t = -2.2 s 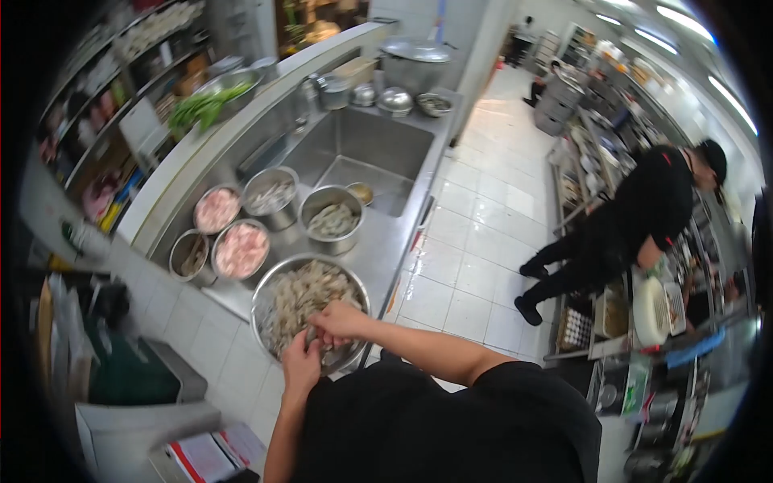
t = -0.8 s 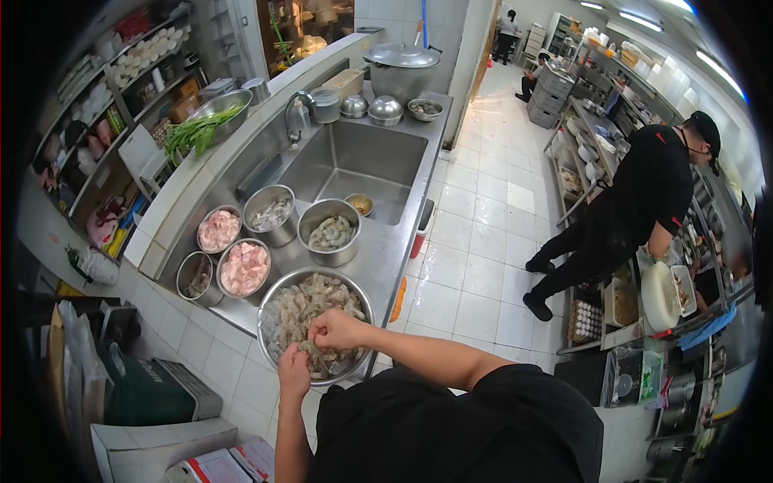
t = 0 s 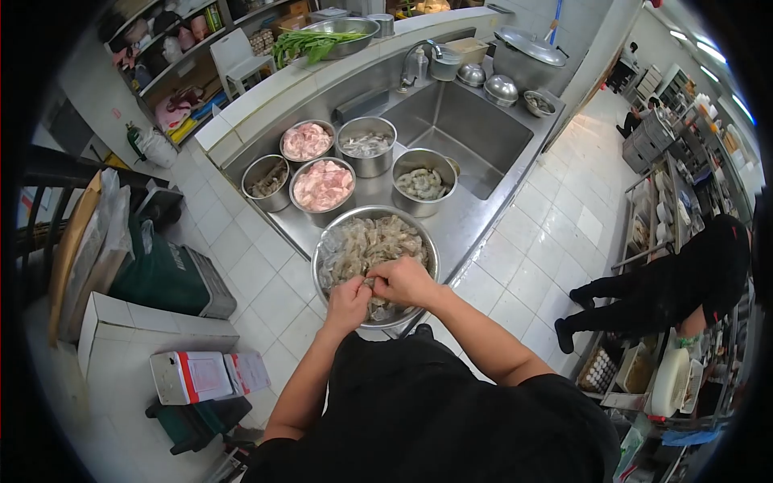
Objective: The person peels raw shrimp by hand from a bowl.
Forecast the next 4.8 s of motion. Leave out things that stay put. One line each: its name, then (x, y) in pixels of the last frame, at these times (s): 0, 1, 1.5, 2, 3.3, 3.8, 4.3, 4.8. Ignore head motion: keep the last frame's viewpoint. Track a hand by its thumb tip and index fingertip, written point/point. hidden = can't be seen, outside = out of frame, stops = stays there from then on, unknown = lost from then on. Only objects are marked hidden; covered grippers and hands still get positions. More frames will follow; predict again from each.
raw shrimp: (368, 283) (366, 277) (379, 262) (377, 281) hidden hidden hidden hidden
left hand: (365, 283)/(365, 287) (360, 277)/(365, 295) (374, 293)/(368, 292) (373, 284)/(369, 290) (357, 285)/(343, 273) (388, 309)/(388, 297) (353, 295)/(349, 285) (357, 293)/(349, 287)
right hand: (378, 281)/(371, 274) (376, 275)/(364, 271) (391, 260)/(381, 253) (385, 284)/(375, 272) (403, 234)/(397, 229) (384, 279)/(378, 272) (379, 290)/(375, 282) (378, 296)/(375, 288)

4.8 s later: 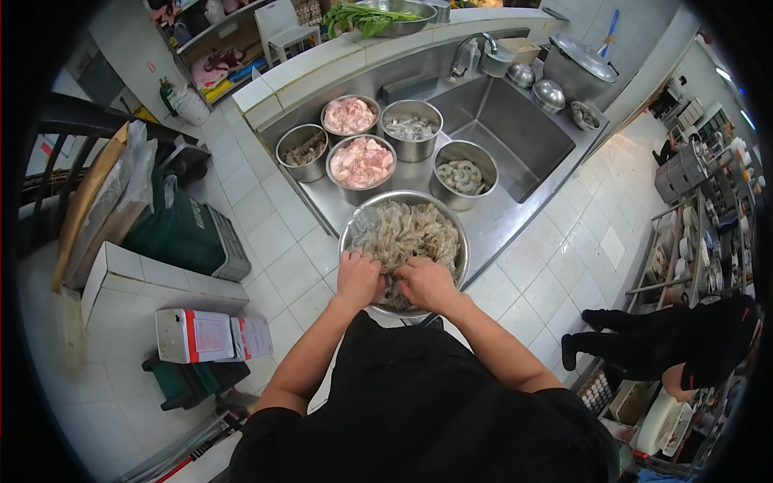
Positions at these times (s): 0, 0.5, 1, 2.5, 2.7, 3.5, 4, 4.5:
raw shrimp: (388, 281) (404, 271) (404, 268) (395, 270) (396, 267) (407, 263) hidden hidden
left hand: (383, 278)/(375, 271) (406, 277)/(400, 250) (404, 270)/(400, 269) (393, 271)/(389, 275) (390, 270)/(385, 274) (399, 267)/(395, 279) (400, 270)/(382, 242) (393, 274)/(388, 262)
right hand: (404, 285)/(403, 276) (406, 258)/(405, 267) (408, 275)/(411, 267) (399, 278)/(396, 265) (405, 271)/(402, 266) (420, 259)/(405, 254) (473, 192)/(470, 185) (423, 266)/(417, 257)

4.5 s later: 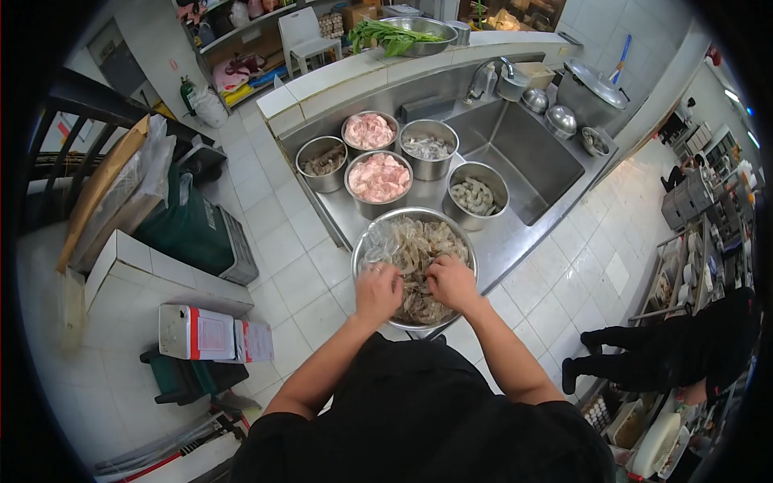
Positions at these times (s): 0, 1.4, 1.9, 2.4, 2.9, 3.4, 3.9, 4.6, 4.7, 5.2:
raw shrimp: hidden hidden hidden hidden hidden (409, 274) (400, 276) (416, 285) (417, 281) (432, 273)
left hand: (404, 287)/(400, 276) (367, 283)/(365, 282) (366, 286)/(365, 285) (383, 249)/(379, 233) (417, 244)/(417, 235) (402, 268)/(400, 280) (386, 261)/(383, 276) (411, 284)/(404, 292) (407, 273)/(405, 281) (423, 278)/(417, 293)
right hand: (433, 281)/(428, 272) (495, 254)/(490, 268) (492, 259)/(486, 272) (483, 266)/(480, 274) (448, 276)/(450, 261) (412, 286)/(419, 287) (424, 276)/(427, 268) (429, 288)/(420, 282) (430, 284)/(421, 281) (443, 273)/(430, 265)

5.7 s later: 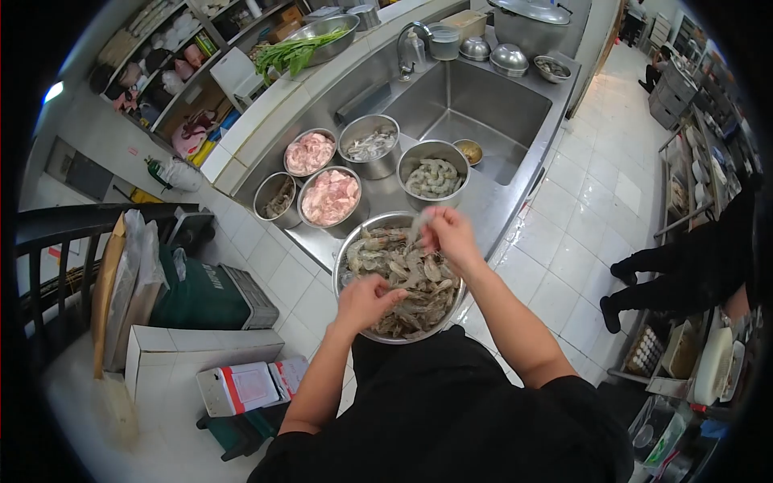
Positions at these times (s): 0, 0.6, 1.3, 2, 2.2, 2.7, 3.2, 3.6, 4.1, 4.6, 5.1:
raw shrimp: hidden (376, 248) (385, 278) (379, 296) (382, 294) (389, 276) (401, 280) hidden hidden hidden hidden
raw shrimp: hidden hidden hidden hidden hidden hidden hidden hidden (377, 257) (382, 287) (388, 295)
left hand: (395, 285)/(383, 291) (375, 255)/(372, 257) (376, 279)/(381, 290) (378, 299)/(378, 302) (382, 298)/(377, 300) (384, 284)/(386, 293) (391, 295)/(387, 306) (364, 257)/(356, 256) (373, 259)/(369, 261) (372, 279)/(375, 292) (387, 298)/(382, 301)
right hand: (430, 218)/(426, 212) (393, 271)/(393, 270) (394, 286)/(399, 280) (388, 305)/(388, 296) (389, 300)/(392, 295) (401, 276)/(388, 264) (416, 272)/(407, 267) (419, 263)/(414, 256) (400, 268)/(398, 243) (395, 291)/(399, 285) (401, 303)/(401, 298)

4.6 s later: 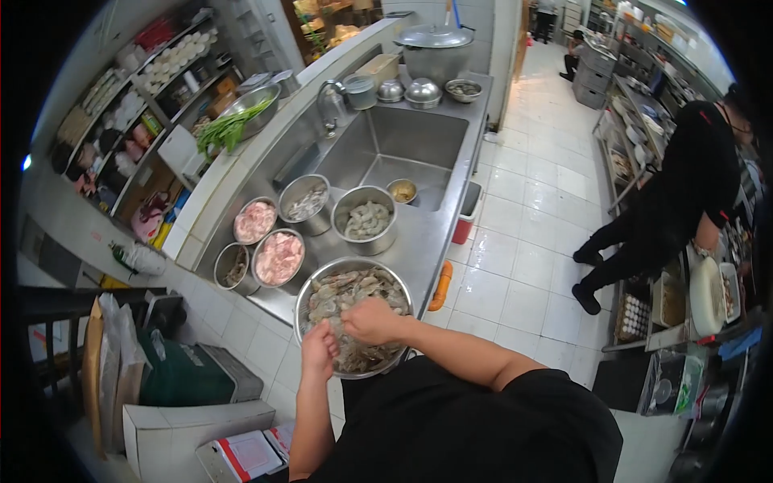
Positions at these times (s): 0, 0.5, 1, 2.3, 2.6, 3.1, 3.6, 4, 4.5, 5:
raw shrimp: (336, 326) (342, 332) (341, 326) (348, 306) (369, 232) hidden hidden hidden hidden hidden
left hand: (325, 321)/(330, 331) (342, 335)/(339, 339) (336, 330)/(340, 329) (343, 331)/(343, 338) (326, 311)/(314, 298) (315, 284)/(311, 286) (321, 288)/(315, 288) (312, 291)/(311, 294) (359, 336)/(358, 330) (345, 336)/(343, 328)
right hand: (348, 327)/(351, 321) (355, 337)/(356, 333) (350, 331)/(347, 326) (362, 300)/(352, 300) (370, 241)/(366, 237) (372, 306)/(369, 302) (355, 318)/(350, 314) (362, 317)/(359, 315) (350, 316)/(350, 324) (357, 333)/(355, 330)

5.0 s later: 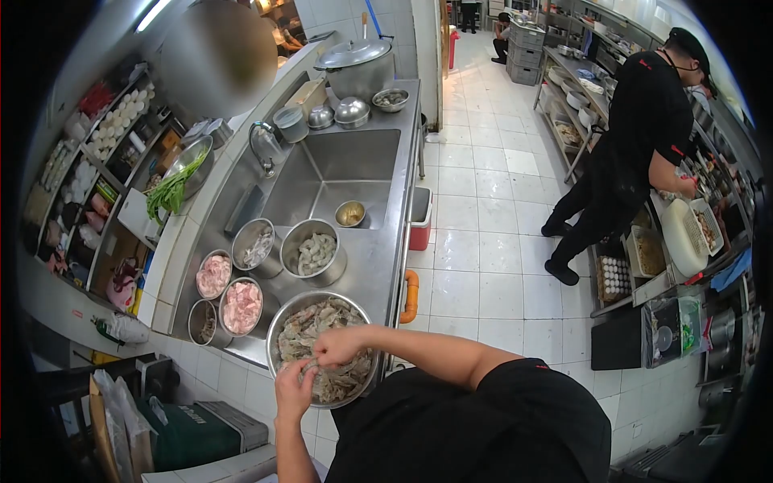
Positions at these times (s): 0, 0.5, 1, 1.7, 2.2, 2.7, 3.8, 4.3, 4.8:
raw shrimp: (310, 365) (299, 360) (303, 364) (303, 357) (308, 353) (311, 331) hidden hidden hidden
left hand: (312, 370)/(309, 363) (286, 354)/(299, 366) (303, 369)/(305, 372) (292, 361)/(297, 356) (296, 354)/(307, 366) (305, 367)/(305, 378) (297, 346)/(292, 345) (291, 347)/(299, 352) (304, 358)/(302, 357)
right hand: (323, 364)/(322, 362) (307, 356)/(312, 352) (315, 366)/(317, 358) (314, 351)/(310, 350) (310, 346)/(306, 342) (320, 328)/(319, 329) (302, 342)/(292, 333) (304, 348)/(299, 340) (310, 352)/(311, 347)

